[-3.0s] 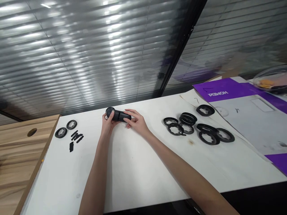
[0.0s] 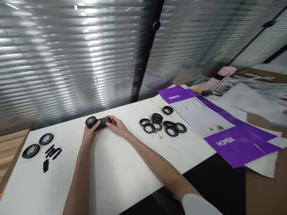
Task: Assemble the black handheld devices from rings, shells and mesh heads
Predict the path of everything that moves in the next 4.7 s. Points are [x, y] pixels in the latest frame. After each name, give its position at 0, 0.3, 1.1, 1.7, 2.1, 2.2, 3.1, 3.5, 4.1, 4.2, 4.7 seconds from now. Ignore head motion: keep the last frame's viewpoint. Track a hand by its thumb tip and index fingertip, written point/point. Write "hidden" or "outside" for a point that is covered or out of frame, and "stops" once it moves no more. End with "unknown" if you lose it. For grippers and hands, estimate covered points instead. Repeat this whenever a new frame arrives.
black handheld device with mesh head: [99, 123] [98, 124] [111, 129] [119, 134] [120, 135] [121, 136] [141, 147] [138, 144] [126, 134] stops
smoky translucent oval shell: hidden hidden hidden hidden hidden hidden [146, 139] [146, 137] [156, 143] stops
left hand: [100, 121]/[96, 118] [101, 121]/[94, 119] [113, 130]/[108, 120] [118, 142]/[116, 128] [120, 145]/[118, 129] [119, 146]/[118, 129] [142, 157]/[144, 139] [139, 154]/[139, 138] [125, 136]/[121, 126] stops
right hand: [105, 124]/[105, 118] [115, 123]/[114, 119] [131, 134]/[129, 138] [121, 133]/[128, 139] [122, 134]/[130, 139] [123, 135]/[129, 140] [151, 127]/[145, 134] [155, 125]/[144, 133] [168, 128]/[155, 138] stops

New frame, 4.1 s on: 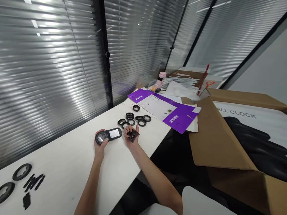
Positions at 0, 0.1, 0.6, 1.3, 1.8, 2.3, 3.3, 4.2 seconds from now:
smoky translucent oval shell: [133, 136] [132, 136] [133, 136] [128, 136] [122, 131] [122, 130] [113, 134] [110, 135]
left hand: [107, 138]/[103, 131] [108, 138]/[104, 131] [108, 138]/[105, 131] [108, 137]/[106, 131] [106, 136]/[103, 129] [109, 135]/[104, 129] [99, 130]/[100, 130] [106, 132]/[99, 130]
right hand: [137, 121]/[132, 132] [137, 121]/[132, 132] [138, 122]/[132, 133] [125, 126]/[128, 130] [121, 123]/[123, 127] [121, 122]/[121, 125] [113, 132]/[113, 129] [110, 132]/[106, 130]

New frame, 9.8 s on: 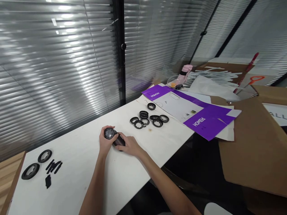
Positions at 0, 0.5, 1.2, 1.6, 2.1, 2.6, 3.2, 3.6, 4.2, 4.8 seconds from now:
black handheld device with mesh head: [114, 137] [114, 136] [113, 137] [112, 137] [112, 137] [112, 137] [114, 136] [114, 136] [114, 138] [121, 141]
left hand: [117, 134]/[111, 128] [117, 134]/[110, 128] [114, 131]/[107, 128] [113, 130]/[107, 128] [112, 129]/[105, 128] [113, 127]/[103, 128] [116, 129]/[104, 125] [116, 130]/[108, 126] [117, 134]/[111, 128] [112, 134]/[110, 125]
right hand: [115, 147]/[115, 137] [115, 147]/[115, 138] [114, 145]/[115, 136] [114, 146]/[116, 134] [113, 146]/[116, 135] [114, 145]/[116, 133] [115, 144]/[116, 135] [115, 144]/[116, 135] [116, 144]/[116, 136] [120, 153]/[123, 141]

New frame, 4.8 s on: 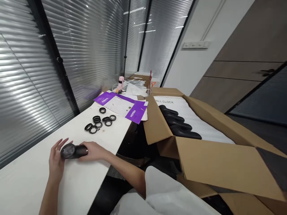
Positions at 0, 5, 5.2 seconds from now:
right hand: [75, 164]/[77, 151] [45, 146]/[48, 150] [42, 149]/[44, 154]

